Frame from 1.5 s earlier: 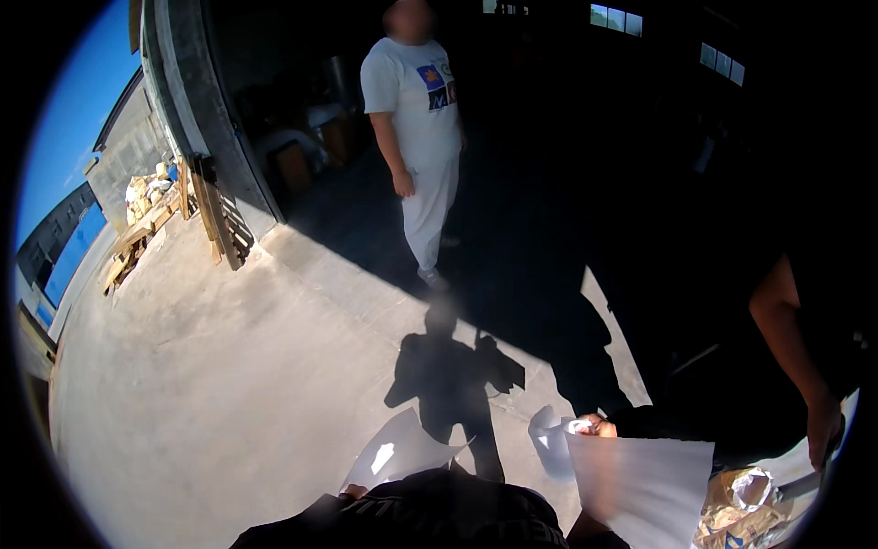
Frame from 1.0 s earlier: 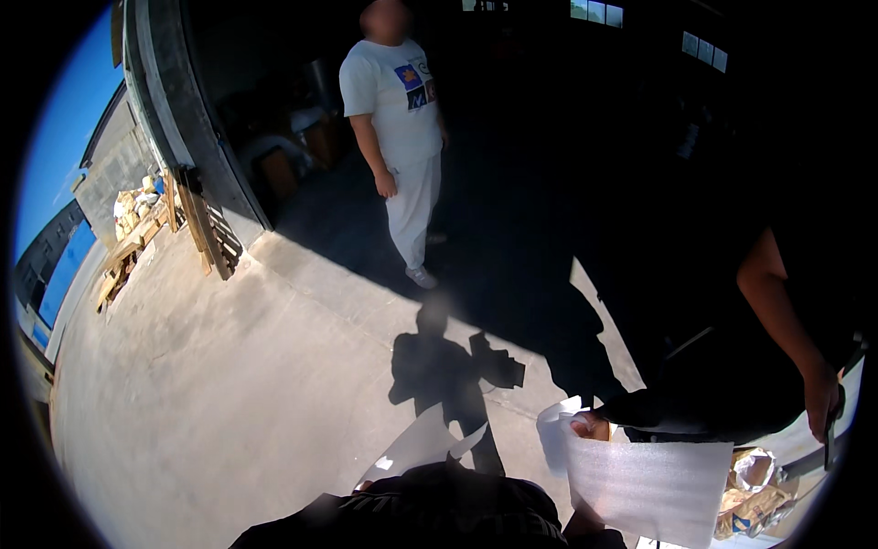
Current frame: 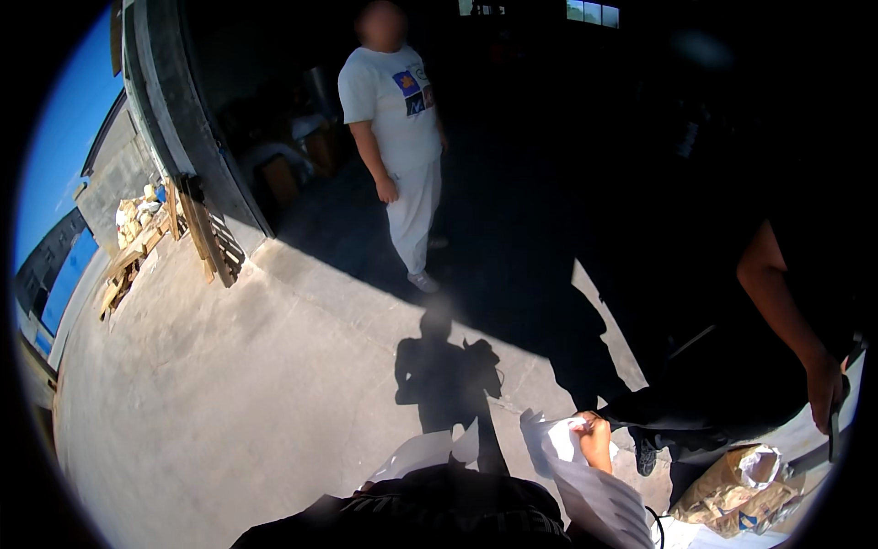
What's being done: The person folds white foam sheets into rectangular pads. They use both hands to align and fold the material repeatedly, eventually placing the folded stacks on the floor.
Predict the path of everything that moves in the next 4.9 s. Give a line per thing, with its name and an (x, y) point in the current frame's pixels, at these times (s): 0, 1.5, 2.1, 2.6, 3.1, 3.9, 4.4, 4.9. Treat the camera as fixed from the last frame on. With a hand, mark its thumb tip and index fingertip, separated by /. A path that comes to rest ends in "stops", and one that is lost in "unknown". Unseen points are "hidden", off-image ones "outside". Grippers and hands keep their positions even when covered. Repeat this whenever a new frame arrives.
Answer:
stack of white foam strips: (583, 480) (526, 424) (537, 419) (564, 464) (534, 433) (547, 324) (578, 429) (560, 441)
white foam sheet: (423, 454) (452, 382) (468, 383) (461, 306) (432, 326) (456, 364) (407, 329) (277, 296)
left hand: (357, 486)/(357, 489) (453, 394)/(449, 387) (446, 389)/(441, 384) (425, 275)/(420, 275) (433, 295)/(436, 293) (426, 230)/(432, 231) (332, 228)/(329, 232) (279, 316)/(276, 312)
right hand: (573, 426)/(574, 420) (521, 391)/(518, 383) (533, 388)/(529, 378) (527, 369)/(510, 371) (485, 304)/(465, 311) (435, 248)/(433, 242) (519, 401)/(507, 400) (536, 384)/(523, 382)

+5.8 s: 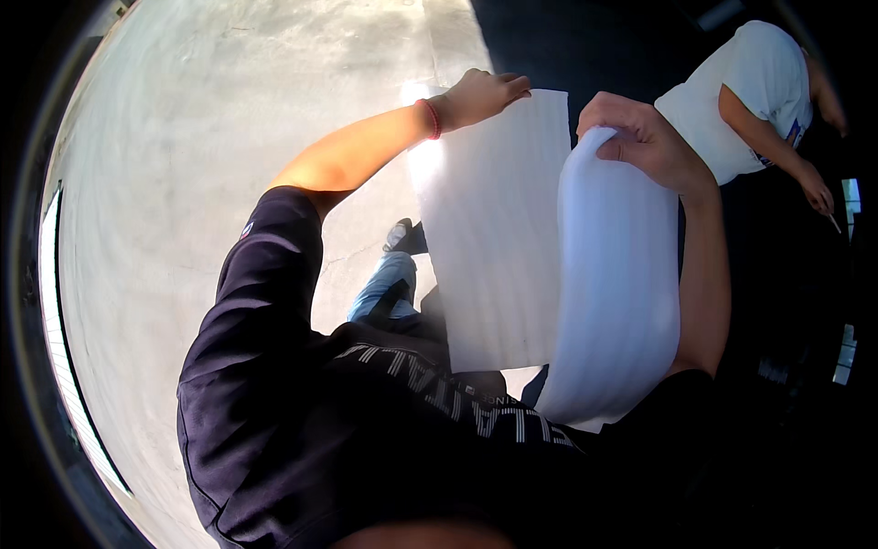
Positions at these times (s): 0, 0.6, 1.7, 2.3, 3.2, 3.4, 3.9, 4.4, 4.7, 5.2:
stack of white foam strips: (617, 274) (608, 58) (642, 111) (711, 59) (723, 24) (712, 11) (704, 2) outside outside outside
white foam sheet: (494, 231) (540, 26) outside (698, 39) hidden hidden hidden hidden hidden hidden
left hand: (525, 98)/(530, 91) outside outside (713, 39)/(711, 43) (727, 16)/(726, 17) (715, 3)/(713, 3) outside outside outside outside
right hand: (601, 152)/(592, 143) outside (657, 101)/(659, 105) (720, 47)/(721, 53) (735, 29)/(732, 29) (717, 13)/(715, 14) (718, 2)/(718, 3) outside outside outside

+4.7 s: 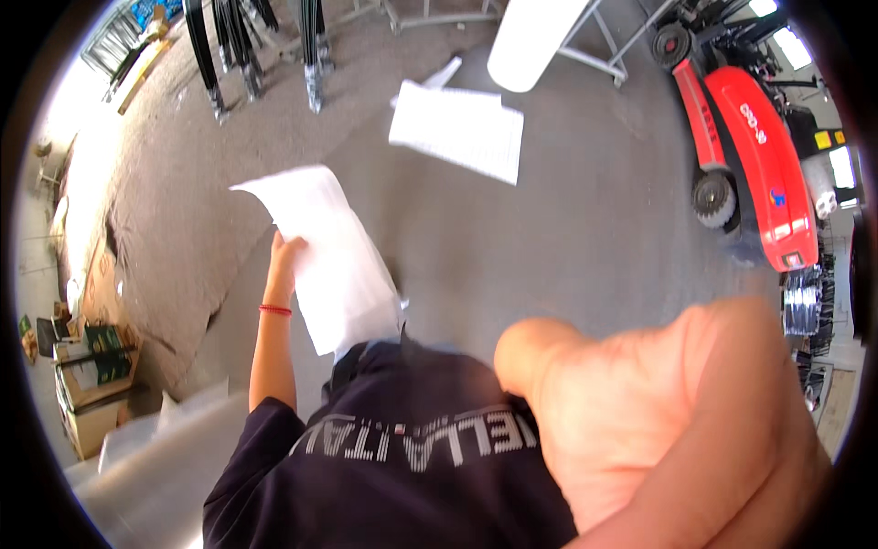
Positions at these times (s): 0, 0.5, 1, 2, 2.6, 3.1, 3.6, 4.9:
stack of white foam strips: (333, 258) (351, 107) (374, 91) (367, 91) (402, 111) (411, 109) stops
large white foam sheet: (457, 130) (457, 130) (457, 130) (444, 121) (420, 100) (332, 57) (343, 122) (453, 204)
left hand: (303, 240)/(299, 222) (339, 81)/(336, 77) (368, 67)/(369, 67) (366, 75)/(369, 75) (383, 87)/(385, 86) (400, 56)/(424, 58) (422, 41)/(437, 55) (581, 92)/(597, 117)
right hand: (772, 518)/(769, 512) (457, 44)/(453, 45) (401, 98)/(398, 104) (400, 146)/(403, 150) (425, 103)/(437, 105) (331, 37)/(335, 31) (307, 100)/(332, 91) (577, 80)/(638, 4)

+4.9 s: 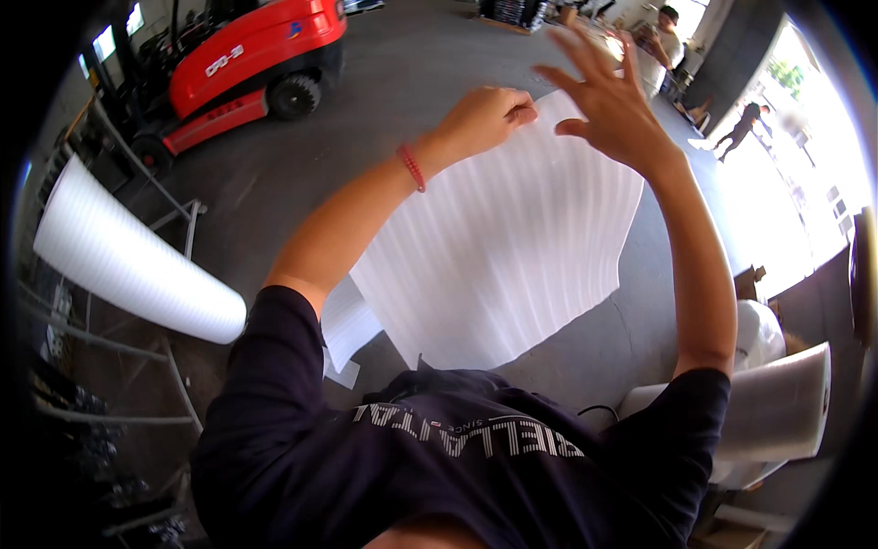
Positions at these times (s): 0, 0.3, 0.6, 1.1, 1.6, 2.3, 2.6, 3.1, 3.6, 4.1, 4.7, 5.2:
large white foam sheet: (497, 247) (534, 246) (530, 231) (399, 228) (450, 248) (466, 270) (460, 275) (440, 274) (354, 247) (427, 234) (443, 276) (425, 284)
stack of white foam strips: hidden hidden hidden (638, 363) (533, 231) (542, 235) (532, 234) (525, 230) (569, 330) (482, 260) (516, 231) (484, 237)
left hand: (535, 113)/(532, 111) (545, 97)/(542, 113) (518, 78)/(513, 99) (309, 94)/(311, 100) (513, 138)/(510, 147) (488, 164)/(485, 163) (495, 157)/(489, 160) (491, 143)/(478, 153) (268, 114)/(266, 122) (494, 147)/(481, 151) (469, 159)/(462, 163) (467, 160)/(461, 163)
right hand: (564, 107)/(545, 63) (560, 105)/(564, 100) (580, 107)/(578, 99) (645, 349)/(636, 349) (542, 160)/(535, 149) (530, 151)/(512, 150) (529, 144)/(512, 139) (501, 151)/(497, 143) (596, 353)/(589, 349) (500, 175)/(498, 166) (482, 174)/(481, 168) (485, 164)/(483, 161)

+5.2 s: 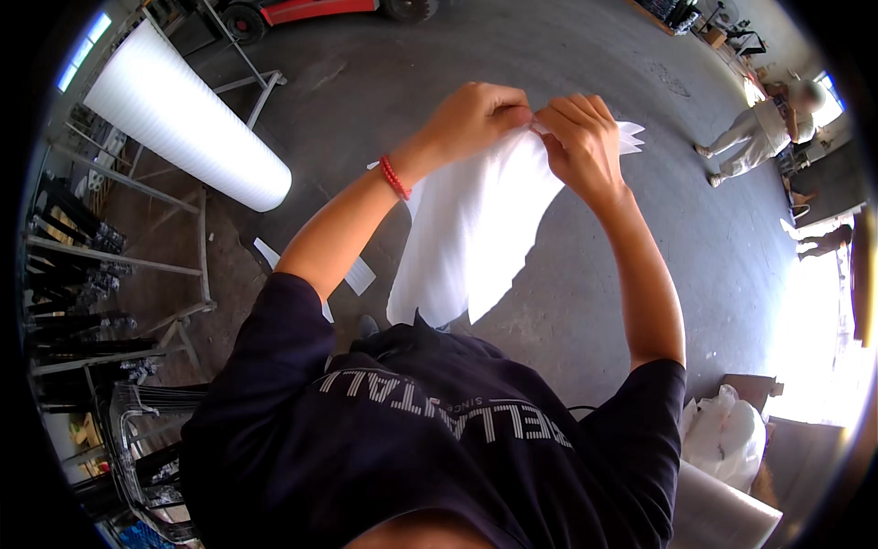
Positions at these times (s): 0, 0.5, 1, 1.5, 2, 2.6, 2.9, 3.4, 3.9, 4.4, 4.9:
large white foam sheet: (439, 233) (428, 169) (459, 204) (481, 207) (449, 232) (421, 194) (394, 163) (445, 199) (440, 222) (411, 236) (368, 152)
stack of white foam strips: (514, 213) (530, 241) (580, 273) (582, 249) (530, 232) (512, 192) (569, 362) (508, 228) (527, 212) (493, 211) (554, 346)
left hand: (529, 117)/(522, 119) outside (521, 81)/(528, 82) (488, 117)/(471, 116) (522, 127)/(509, 130) (424, 27)/(418, 41) (328, 11)/(320, 21) (540, 123)/(534, 119) (498, 125)/(492, 125) (512, 110)/(506, 114) (295, 23)/(292, 31)
right hand: (550, 131)/(547, 126) (540, 316)/(535, 314) (611, 239)/(610, 232) (597, 176)/(595, 168) (529, 149)/(526, 143) (528, 233)/(514, 233) (581, 358)/(581, 351) (553, 163)/(551, 154) (546, 138)/(546, 135) (531, 132)/(530, 132) (581, 359)/(580, 354)

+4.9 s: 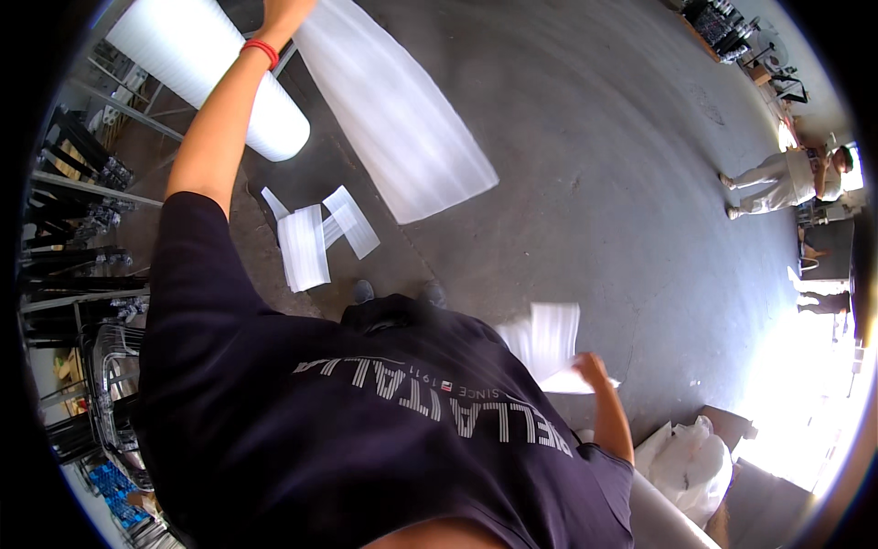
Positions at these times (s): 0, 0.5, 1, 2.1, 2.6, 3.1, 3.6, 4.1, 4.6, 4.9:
large white foam sheet: (398, 117) (468, 163) (453, 177) (415, 136) (485, 136) (558, 143) (512, 261) (472, 253) (484, 229) (649, 289)
stack of white foam strips: (549, 346) (511, 217) (543, 200) (552, 270) (531, 238) (570, 223) (612, 277) (602, 249) (645, 354) (623, 347)
left hand: outside (594, 109)/(590, 101) (530, 95)/(514, 92) outside (600, 122)/(593, 123) (548, 120)/(528, 112) (624, 193)/(611, 188) (554, 64)/(549, 68) (610, 126)/(620, 128) (716, 273)/(709, 265)
right hand: (573, 364)/(572, 359) (578, 159)/(574, 144) (581, 122)/(578, 118) (551, 337)/(551, 329) (596, 221)/(592, 210) (639, 189)/(642, 180) (650, 215)/(645, 208) (629, 276)/(620, 272) (655, 325)/(654, 321) (702, 305)/(709, 298)

